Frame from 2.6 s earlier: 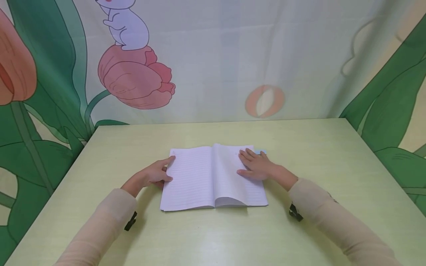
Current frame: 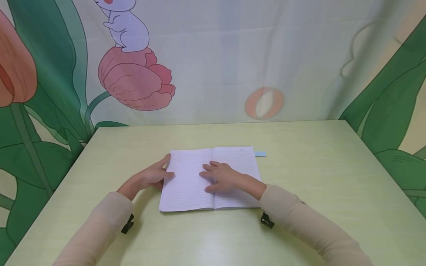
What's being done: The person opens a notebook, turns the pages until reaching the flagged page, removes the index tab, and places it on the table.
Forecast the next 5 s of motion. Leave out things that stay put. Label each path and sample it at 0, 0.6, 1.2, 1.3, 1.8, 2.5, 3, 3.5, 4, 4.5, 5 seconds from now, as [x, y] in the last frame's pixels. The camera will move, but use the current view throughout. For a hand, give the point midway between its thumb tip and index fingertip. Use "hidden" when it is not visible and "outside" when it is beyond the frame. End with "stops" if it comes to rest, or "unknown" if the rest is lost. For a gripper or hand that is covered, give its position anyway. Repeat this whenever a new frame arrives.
right hand: [204, 178] [227, 160] [242, 151] [242, 152] [241, 152] [236, 147] [220, 151] [204, 156] [200, 157] [210, 155] [233, 149]

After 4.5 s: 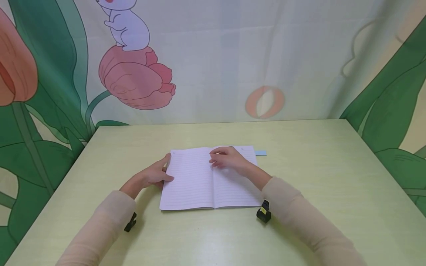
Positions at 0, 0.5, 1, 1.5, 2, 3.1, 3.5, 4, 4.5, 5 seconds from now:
right hand: [211, 154] [233, 148] [245, 149] [245, 150] [244, 151] [238, 146] [229, 147] [216, 153] [207, 159] [203, 160]

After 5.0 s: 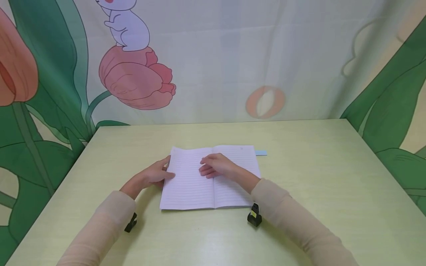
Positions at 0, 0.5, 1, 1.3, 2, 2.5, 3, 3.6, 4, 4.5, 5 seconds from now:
right hand: [203, 160] [212, 160] [229, 155] [239, 150] [246, 150] [245, 151] [244, 147] [229, 149] [213, 156] [201, 162] [206, 167]

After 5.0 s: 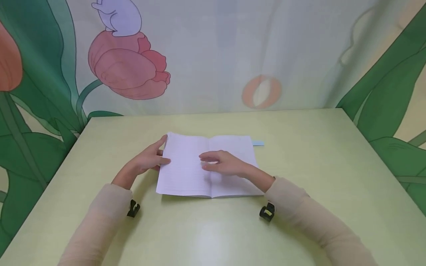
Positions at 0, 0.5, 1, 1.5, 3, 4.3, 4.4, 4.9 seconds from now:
left hand: [172, 145] [174, 149] [174, 151] [174, 152] [174, 153] [175, 161] stops
right hand: [203, 159] [237, 145] [242, 146] [238, 153] [196, 179] [243, 145] [243, 146] [240, 150]

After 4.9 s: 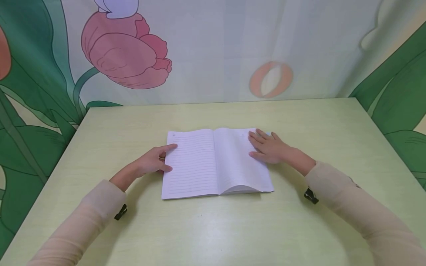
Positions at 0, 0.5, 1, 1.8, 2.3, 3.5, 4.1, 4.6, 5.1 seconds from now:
left hand: [178, 155] [178, 154] [178, 146] [178, 150] [175, 149] [177, 150] [177, 150] [177, 151] [176, 142]
right hand: [246, 144] [234, 150] [220, 155] [201, 170] [214, 160] unknown

